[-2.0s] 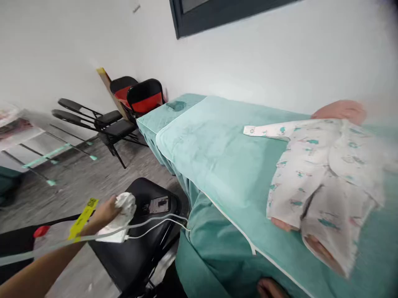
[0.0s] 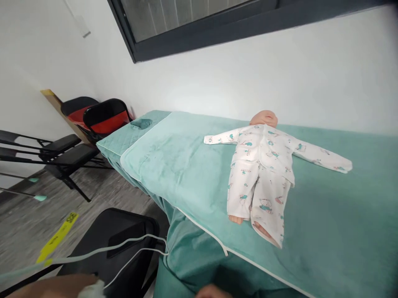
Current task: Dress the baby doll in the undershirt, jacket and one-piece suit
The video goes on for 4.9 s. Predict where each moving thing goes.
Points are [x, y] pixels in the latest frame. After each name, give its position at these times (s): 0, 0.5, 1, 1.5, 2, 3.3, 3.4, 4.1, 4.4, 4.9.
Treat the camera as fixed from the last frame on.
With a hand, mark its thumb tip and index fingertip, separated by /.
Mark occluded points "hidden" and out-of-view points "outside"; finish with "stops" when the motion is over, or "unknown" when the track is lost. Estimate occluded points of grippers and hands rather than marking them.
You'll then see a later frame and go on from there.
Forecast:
cream printed one-piece suit: hidden [221, 229] [307, 216] [382, 205] stops

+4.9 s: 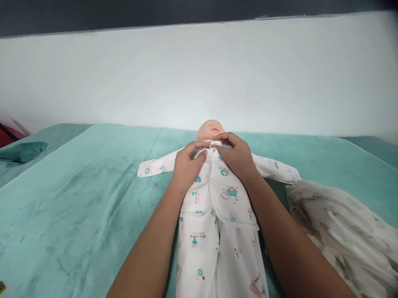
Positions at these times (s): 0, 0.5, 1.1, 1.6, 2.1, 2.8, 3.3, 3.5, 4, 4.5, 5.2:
white baby jacket with teal print: [215, 184] [214, 184] [214, 185] [215, 186] [214, 186] [217, 189] [215, 188] [213, 184] [212, 176] [243, 176] [176, 190]
left hand: [204, 153]/[211, 147] [203, 153]/[211, 148] [204, 153]/[213, 149] [213, 160]/[218, 160] [215, 158]/[211, 162] [217, 187]/[216, 186] [210, 163]/[198, 171] [212, 164]/[206, 159] [164, 161]/[166, 155] [173, 157]/[185, 147] [176, 157]/[181, 157]
right hand: [216, 146]/[214, 142] [218, 146]/[217, 141] [217, 145]/[215, 144] [222, 164]/[222, 164] [220, 149]/[228, 161] [219, 184]/[218, 181] [235, 157]/[238, 169] [231, 157]/[237, 158] [249, 163]/[249, 157] [265, 160]/[262, 155] [185, 165]/[185, 163]

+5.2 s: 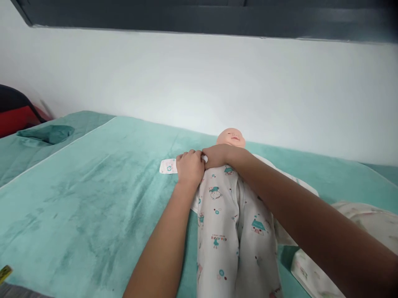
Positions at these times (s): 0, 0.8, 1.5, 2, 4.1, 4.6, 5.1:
baby doll: [231, 189] [249, 189] [238, 192] [225, 180] stops
white baby jacket with teal print: [197, 190] [203, 189] [201, 188] [199, 184] [276, 192] [181, 192] [181, 192]
left hand: [199, 159]/[202, 159] [190, 160]/[197, 157] [191, 162]/[194, 159] [185, 160]/[190, 153] [250, 157]/[246, 154] [228, 162]/[216, 159] [235, 164]/[222, 169]
right hand: [206, 167]/[206, 165] [223, 156]/[219, 149] [226, 152]/[221, 148] [273, 178]/[267, 166] [283, 165]/[278, 157] [245, 172]/[241, 158] unknown

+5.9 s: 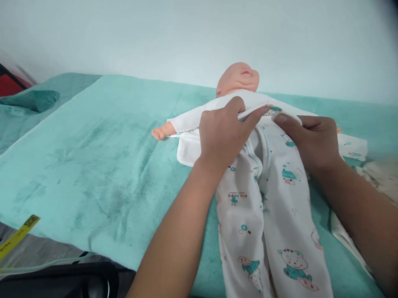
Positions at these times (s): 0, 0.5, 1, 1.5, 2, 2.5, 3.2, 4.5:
white baby pants with teal print: [267, 199] [266, 199] [261, 215] [264, 202] [262, 199] [261, 207] [272, 215] hidden
left hand: [267, 106]/[241, 124] [268, 109]/[240, 126] [250, 161]/[223, 156] [230, 137]/[233, 139] [233, 137]/[228, 137] [234, 182]/[225, 177] outside/[280, 207] unknown
right hand: [275, 121]/[299, 138] [274, 138]/[289, 146] [276, 169]/[283, 163] [283, 154]/[282, 151] [281, 175]/[273, 159] [289, 188]/[291, 184] [282, 277]/[316, 194] unknown

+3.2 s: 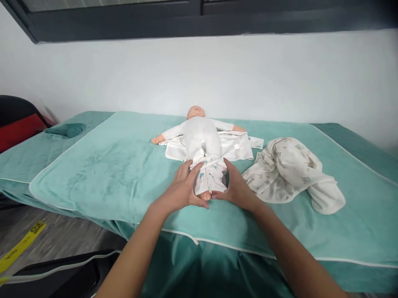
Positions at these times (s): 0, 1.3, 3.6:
white baby pants with teal print: [210, 174] [230, 295] [181, 208]
left hand: [208, 209]/[203, 162] outside [157, 205]/[152, 196]
right hand: [211, 197]/[222, 159] outside [187, 243]/[180, 236]

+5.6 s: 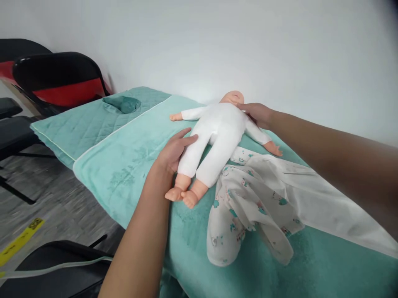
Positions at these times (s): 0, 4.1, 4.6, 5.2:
baby doll: [219, 128] [303, 149] stops
right hand: [236, 106]/[235, 115] outside unknown

